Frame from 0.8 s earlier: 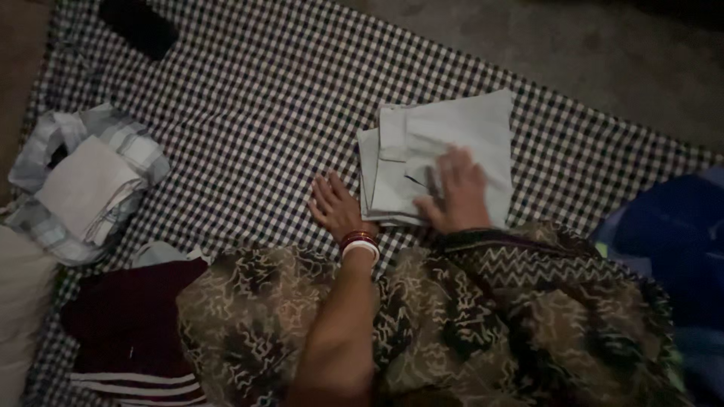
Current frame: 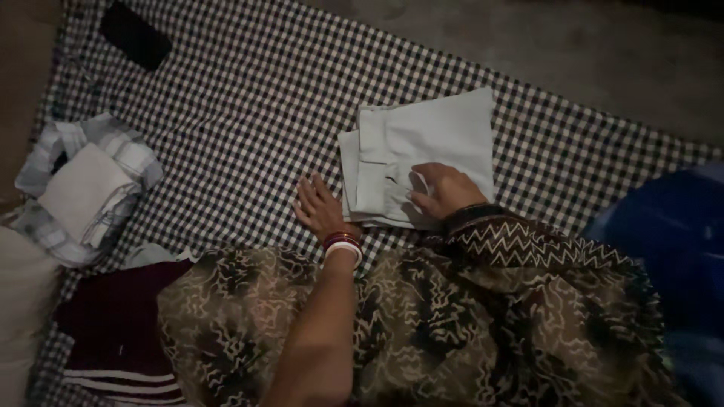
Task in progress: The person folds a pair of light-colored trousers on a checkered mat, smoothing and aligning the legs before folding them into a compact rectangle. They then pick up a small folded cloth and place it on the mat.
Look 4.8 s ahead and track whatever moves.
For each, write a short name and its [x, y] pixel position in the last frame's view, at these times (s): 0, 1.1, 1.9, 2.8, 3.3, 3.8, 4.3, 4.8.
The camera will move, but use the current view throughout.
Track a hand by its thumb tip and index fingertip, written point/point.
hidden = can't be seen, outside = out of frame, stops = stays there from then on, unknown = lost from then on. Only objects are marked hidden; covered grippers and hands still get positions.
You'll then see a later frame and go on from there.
folded light grey trousers: [421, 156] [421, 156] [421, 156] [334, 168] [43, 343] [118, 348] [109, 340] [109, 340]
white cloth with blue stripes: [87, 192] [87, 192] [87, 192] [87, 192] [87, 192] [87, 192] [87, 192] [95, 206]
left hand: [339, 187]/[309, 167] [364, 208]/[314, 174] [327, 193]/[311, 182] [294, 176]/[295, 172] [30, 394]/[51, 369] [143, 372]/[166, 361] [148, 319]/[133, 345] [140, 239]/[118, 239]
right hand: [416, 195]/[419, 169] [579, 112]/[567, 107] [557, 116]/[549, 115] [546, 126]/[546, 123] [501, 151]/[503, 150] [496, 158]/[502, 156] [479, 165]/[486, 155] [478, 168]/[489, 154]

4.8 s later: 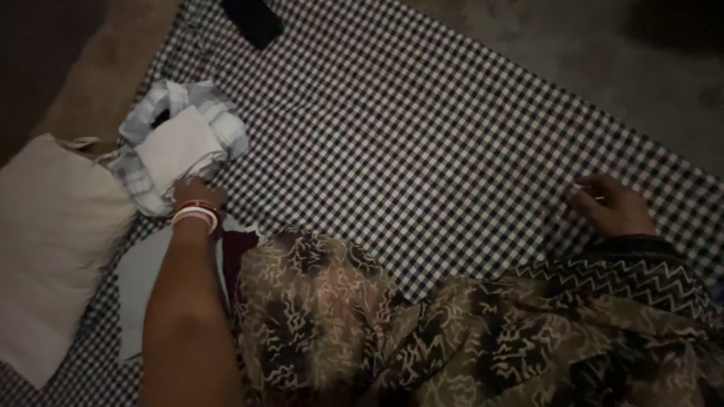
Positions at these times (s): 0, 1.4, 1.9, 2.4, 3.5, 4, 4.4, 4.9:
white cloth with blue stripes: [181, 150] [465, 192] [479, 191] [478, 194] [483, 187] [484, 191] stops
left hand: [219, 189]/[199, 184] [414, 195]/[412, 191] [457, 241]/[458, 207] [447, 196]/[448, 195] [443, 179]/[453, 177] [473, 217]/[472, 216] [477, 240]/[471, 228] [474, 231]/[472, 229]
right hand: [574, 194]/[585, 184] [558, 193]/[566, 185] [496, 212]/[502, 202] [524, 193]/[539, 180] [553, 187]/[550, 157] [476, 228]/[483, 200] [484, 225]/[486, 210] [485, 232]/[486, 212]

